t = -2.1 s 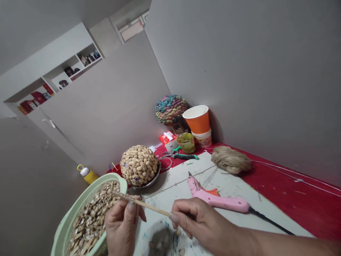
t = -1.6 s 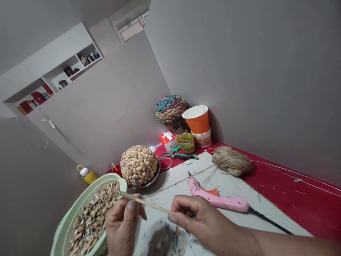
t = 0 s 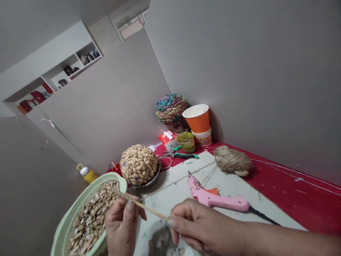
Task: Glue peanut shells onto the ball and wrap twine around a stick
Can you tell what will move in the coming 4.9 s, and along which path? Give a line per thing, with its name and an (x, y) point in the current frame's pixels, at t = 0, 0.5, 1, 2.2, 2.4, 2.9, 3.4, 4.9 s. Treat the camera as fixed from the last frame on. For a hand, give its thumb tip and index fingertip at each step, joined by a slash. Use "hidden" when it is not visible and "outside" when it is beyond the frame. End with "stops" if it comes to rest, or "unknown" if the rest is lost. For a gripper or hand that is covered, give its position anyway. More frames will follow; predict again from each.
left hand: (131, 202)/(134, 203) (132, 202)/(135, 202) (132, 201)/(136, 212) (133, 203)/(136, 203) (133, 203)/(136, 207) (133, 203)/(136, 206) (128, 192)/(130, 198) (132, 204)/(135, 208)
right hand: (163, 224)/(174, 242) (164, 218)/(175, 235) (165, 218)/(179, 231) (166, 218)/(180, 232) (165, 221)/(176, 236) (165, 218)/(179, 236) (172, 178)/(163, 204) (162, 219)/(170, 235)

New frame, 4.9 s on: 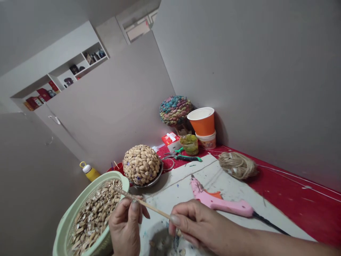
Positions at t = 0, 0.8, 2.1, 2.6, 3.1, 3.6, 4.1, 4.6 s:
wooden stick wrapped with twine: (152, 208) (150, 208) (151, 208) (150, 202) (149, 193) (150, 193) (152, 191) (151, 190)
left hand: (136, 202)/(138, 206) (137, 205)/(140, 206) (139, 208)/(140, 207) (140, 198)/(141, 207) (139, 190)/(142, 200) (138, 188)/(143, 191) (141, 189)/(145, 195) (141, 187)/(144, 188)
right hand: (166, 219)/(172, 235) (168, 221)/(177, 230) (168, 220)/(182, 236) (167, 224)/(177, 231) (170, 210)/(177, 231) (171, 208)/(185, 241) (168, 207)/(180, 225) (169, 204)/(174, 225)

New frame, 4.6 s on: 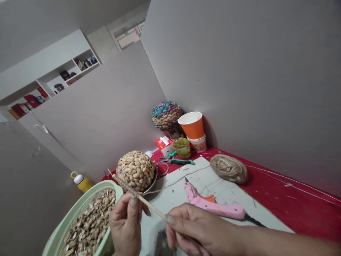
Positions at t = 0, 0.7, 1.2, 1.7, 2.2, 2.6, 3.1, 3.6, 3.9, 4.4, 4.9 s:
wooden stick wrapped with twine: (145, 201) (140, 197) (116, 190) (128, 197) (122, 200) (122, 205) (125, 195) (124, 198) (120, 198) (120, 198) (117, 200)
left hand: (134, 198)/(138, 199) (129, 194)/(135, 204) (108, 189)/(115, 194) (119, 190)/(127, 195) (115, 191)/(124, 199) (112, 196)/(121, 202) (106, 196)/(116, 204) (108, 195)/(113, 199) (107, 194)/(118, 202) (107, 195)/(116, 207) (104, 197)/(114, 209)
right hand: (163, 216)/(169, 239) (156, 212)/(163, 224) (128, 205)/(140, 212) (134, 214)/(139, 227) (131, 222)/(141, 239) (133, 228)/(146, 247) (138, 210)/(149, 218) (137, 213)/(147, 225) (135, 217)/(144, 234) (134, 221)/(149, 225) (131, 222)/(140, 233)

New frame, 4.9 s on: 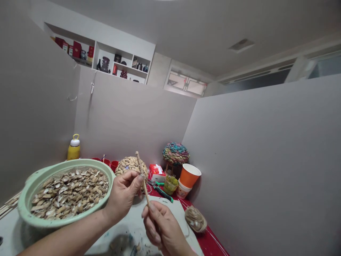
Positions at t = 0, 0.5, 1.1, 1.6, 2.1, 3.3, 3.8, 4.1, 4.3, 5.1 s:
wooden stick wrapped with twine: (144, 183) (144, 183) (133, 173) (143, 174) (142, 177) stops
left hand: (143, 175)/(141, 187) (143, 175)/(141, 187) (133, 167)/(132, 176) (140, 176)/(141, 181) (139, 177)/(140, 180) (143, 177)/(143, 184) (142, 176)/(144, 181) (142, 176)/(144, 182) (143, 177)/(144, 182) (143, 177)/(143, 180)
right hand: (149, 202)/(144, 214) (149, 201)/(143, 215) (136, 183)/(138, 193) (145, 188)/(146, 197) (146, 189)/(147, 199) (148, 190)/(143, 202) (147, 189)/(149, 197) (147, 190)/(150, 198) (148, 190)/(149, 199) (147, 190)/(147, 200)

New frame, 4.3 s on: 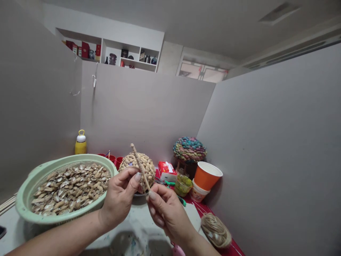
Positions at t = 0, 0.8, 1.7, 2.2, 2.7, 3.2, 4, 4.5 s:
left hand: (141, 175)/(144, 182) (142, 175)/(142, 179) (143, 174)/(142, 178) (141, 172)/(141, 180) (142, 174)/(141, 179) (140, 172)/(140, 176) (140, 172)/(140, 181) (138, 169)/(139, 185)

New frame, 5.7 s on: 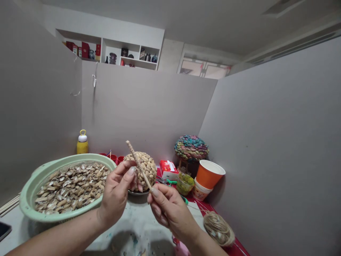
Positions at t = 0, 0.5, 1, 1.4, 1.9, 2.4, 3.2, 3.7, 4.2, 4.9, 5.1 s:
wooden stick wrapped with twine: (143, 173) (141, 174) (140, 173) (142, 173) (142, 173) (145, 171) (146, 172) (144, 174) (146, 173) (156, 177) (154, 177)
left hand: (135, 169)/(137, 164) (141, 170)/(142, 175) (141, 169)/(142, 177) (139, 170)/(146, 169) (142, 171)/(146, 165) (144, 172)/(147, 165) (143, 174)/(147, 168) (145, 173)/(146, 174) (144, 172)/(144, 179) (153, 186)/(159, 187) (156, 186)/(156, 188)
right hand: (150, 188)/(149, 202) (149, 189)/(149, 203) (147, 189)/(149, 203) (150, 190)/(150, 206) (150, 188)/(152, 204) (156, 184)/(157, 201) (158, 184)/(160, 203) (152, 190)/(154, 202) (156, 187)/(156, 206) (160, 182)/(161, 197) (158, 181)/(160, 196)

